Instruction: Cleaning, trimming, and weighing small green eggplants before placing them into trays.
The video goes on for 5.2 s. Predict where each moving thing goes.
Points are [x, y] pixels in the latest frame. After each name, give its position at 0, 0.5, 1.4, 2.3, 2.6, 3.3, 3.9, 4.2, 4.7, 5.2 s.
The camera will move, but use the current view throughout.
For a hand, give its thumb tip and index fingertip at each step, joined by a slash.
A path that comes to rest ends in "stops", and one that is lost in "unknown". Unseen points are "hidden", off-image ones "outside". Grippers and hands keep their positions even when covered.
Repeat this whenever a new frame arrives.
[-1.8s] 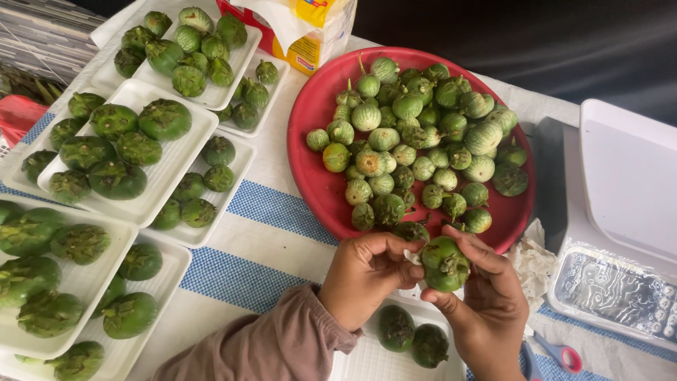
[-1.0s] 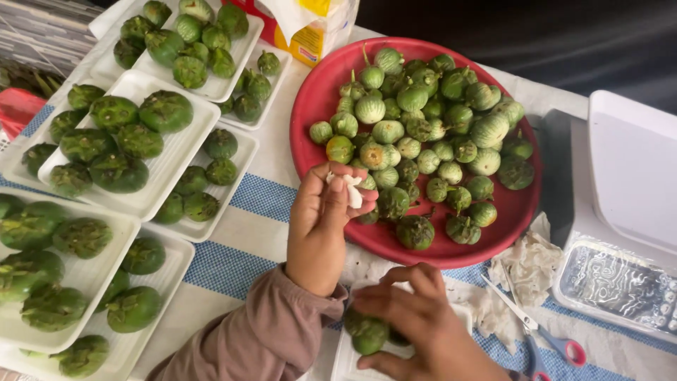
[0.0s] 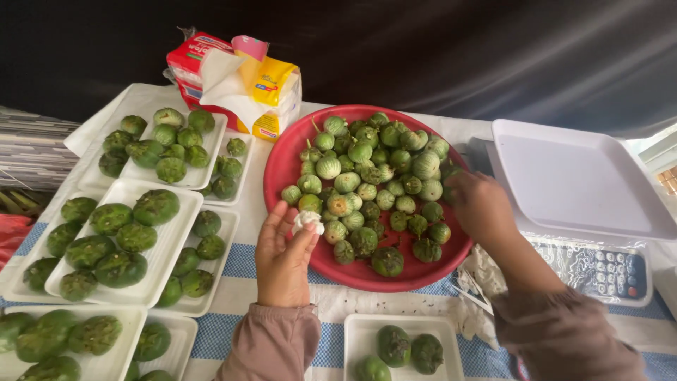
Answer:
pale green striped eggplant: [431, 189] [431, 194] [405, 245] [470, 222] [452, 214] stops
small crumpled tissue wad: [308, 222] [316, 221] [340, 220] [324, 217] [331, 228] [455, 302] stops
white tissue sheet: [231, 85] [231, 85] [231, 85] [231, 85] [231, 85] [231, 85] [231, 85] [230, 72] [433, 198] [383, 279]
left hand: [311, 224]/[283, 203] [299, 213]/[300, 204] [332, 231]/[331, 212] [311, 228]/[306, 204] [322, 226]/[318, 212] [374, 264]/[368, 237] [262, 239]/[284, 218] [276, 232]/[297, 222] [307, 259]/[342, 233] [358, 262]/[363, 244]
right hand: [451, 191]/[449, 185] [420, 208]/[437, 179] [414, 272]/[412, 219] [467, 233]/[463, 203] [476, 224]/[471, 200] [468, 278]/[447, 279] [243, 132]/[219, 128] [227, 89]/[223, 59] [510, 231]/[521, 202] [425, 334]/[404, 298]

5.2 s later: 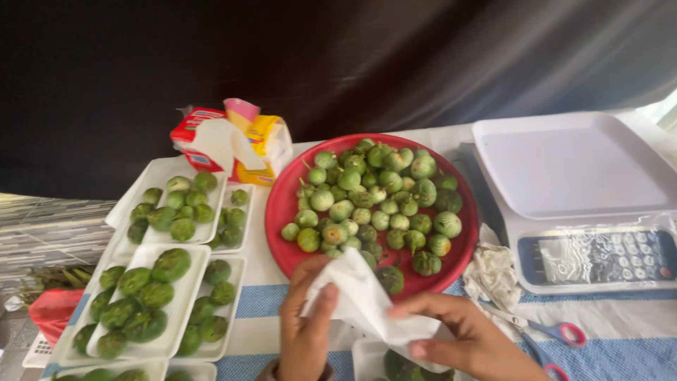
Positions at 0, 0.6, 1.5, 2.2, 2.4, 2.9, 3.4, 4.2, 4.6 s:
pale green striped eggplant: [447, 224] [447, 224] hidden [428, 207] [364, 228] [359, 278] [417, 286] [460, 245] [462, 245]
small crumpled tissue wad: [464, 314] [464, 314] [464, 314] [464, 314] [464, 314] [464, 314] [472, 270] [480, 248] [480, 237]
white tissue sheet: [365, 302] [421, 322] [414, 370] [401, 379] [508, 331] [646, 359] stops
left hand: [332, 288]/[340, 271] [420, 289]/[417, 270] [460, 246]/[457, 218] [435, 198]/[420, 197] [355, 217]/[365, 226] [346, 281]/[361, 278] [422, 304]/[413, 275] [467, 267]/[448, 227] [471, 263]/[451, 224]
right hand: [410, 351]/[387, 317] [423, 359]/[399, 277] outside/[413, 366] outside/[407, 347] [508, 345]/[497, 312] [507, 333]/[484, 299] [500, 275]/[492, 261] [494, 243]/[483, 226] [478, 265]/[493, 230]

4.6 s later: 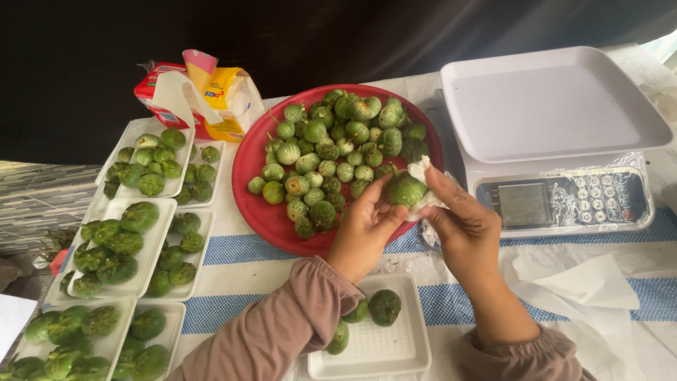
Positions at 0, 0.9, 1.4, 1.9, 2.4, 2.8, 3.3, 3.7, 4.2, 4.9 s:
pale green striped eggplant: [405, 190] [416, 208] [406, 210] [412, 212] [418, 214] [394, 205] [405, 219] [397, 211] [413, 224] [404, 238]
small crumpled tissue wad: [423, 182] [439, 191] [419, 198] [430, 192] [430, 191] [422, 195] [416, 198] [413, 202] [420, 199] [410, 203]
left hand: [409, 207]/[397, 170] [418, 226]/[415, 181] [418, 227]/[403, 183] [419, 229]/[415, 182] [426, 232]/[408, 189] [409, 226]/[383, 191] [406, 231]/[410, 193] [425, 232]/[398, 188] [419, 241]/[413, 196] [415, 267]/[403, 214]
right hand: [413, 209]/[428, 173] [445, 204]/[445, 189] [429, 213]/[433, 197] [438, 208]/[435, 197] [444, 201]/[443, 191] [442, 195]/[436, 187] [427, 210]/[424, 202] [416, 210]/[418, 201] [431, 207]/[423, 197] [418, 212]/[418, 203]

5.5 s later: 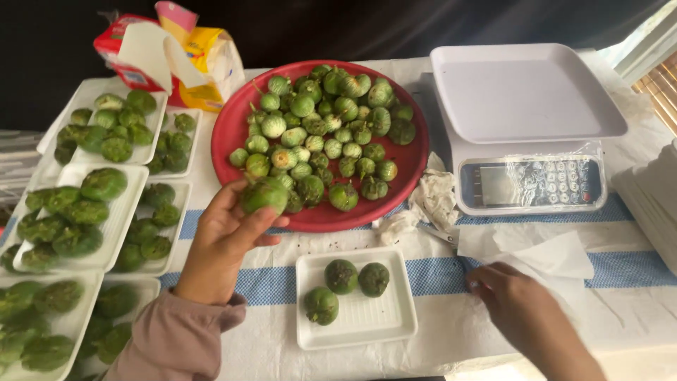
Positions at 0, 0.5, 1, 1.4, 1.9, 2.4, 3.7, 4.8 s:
pale green striped eggplant: [264, 198] [263, 231] [286, 245] [403, 283] [364, 220] [348, 201] [407, 217] [306, 189]
white tissue sheet: [540, 259] [540, 259] [540, 259] [540, 259] [540, 259] [540, 259] [540, 259] [601, 177]
scissors with blue and pink handles: [460, 254] [448, 261] [456, 235] [398, 270] [346, 300] [417, 241] [418, 259] [401, 282]
left hand: [270, 211]/[262, 182] [276, 253]/[265, 215] [286, 258]/[300, 232] [388, 308]/[409, 271] [364, 223]/[380, 212] [371, 227]/[353, 179] [406, 242]/[416, 202] [315, 219]/[305, 172]
right hand: [474, 289]/[468, 283] [455, 290]/[468, 274] [517, 231]/[496, 228] [495, 292]/[469, 254] [376, 290]/[382, 255] [420, 271]/[411, 231] [424, 269]/[417, 266] [617, 169]/[636, 149]

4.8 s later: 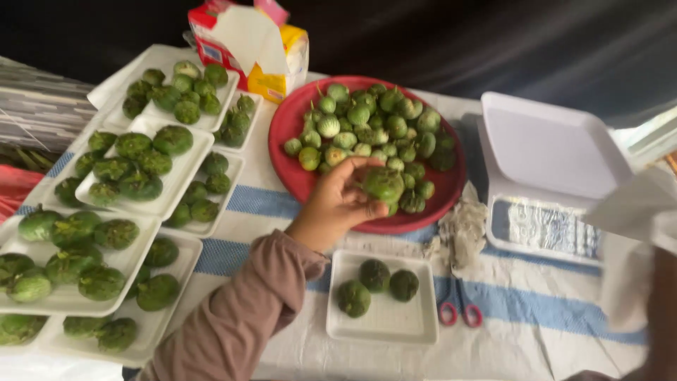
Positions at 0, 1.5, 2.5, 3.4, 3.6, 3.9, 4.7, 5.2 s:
pale green striped eggplant: [383, 185] [365, 185] [392, 199] [377, 192] [383, 193] [388, 202] [368, 190] [371, 189]
white tissue sheet: [633, 233] [370, 122] [327, 126] [267, 94] [287, 107] [298, 117] [273, 106] [267, 81]
left hand: [387, 212]/[383, 171] [362, 201]/[367, 171] [341, 189]/[353, 159] [351, 189]/[366, 168] [367, 200]/[366, 161] [365, 201]/[376, 168] [347, 180]/[367, 167] [359, 194]/[361, 178]
right hand: [651, 227]/[666, 214] [433, 194]/[440, 186] [393, 224]/[413, 187] [395, 221]/[408, 196] [409, 214]/[417, 204] [415, 210]/[418, 203] [387, 210]/[397, 204] [372, 206]/[381, 182]

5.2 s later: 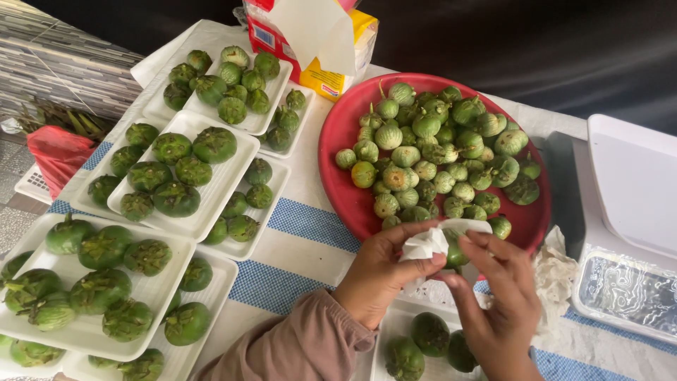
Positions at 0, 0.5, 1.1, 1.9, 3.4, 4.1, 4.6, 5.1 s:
pale green striped eggplant: [453, 248] [462, 241] [462, 258] [467, 263] [464, 261] [457, 266] [451, 259] [461, 258]
white tissue sheet: [436, 246] [446, 238] [449, 250] [455, 264] [448, 238] [436, 246] [424, 243] [444, 238]
left hand: [439, 253]/[436, 224] [424, 240]/[444, 218] [448, 272]/[458, 226] [457, 276]/[462, 231] [440, 257]/[440, 264] [441, 257]/[430, 277] [429, 251]/[445, 251] [434, 254]/[425, 272]
right hand: [453, 272]/[472, 244] [462, 261]/[471, 235] [452, 284]/[472, 240] [471, 287]/[473, 245] [457, 277]/[478, 254] [443, 286]/[468, 243] [458, 279]/[469, 255] [458, 270]/[469, 258]

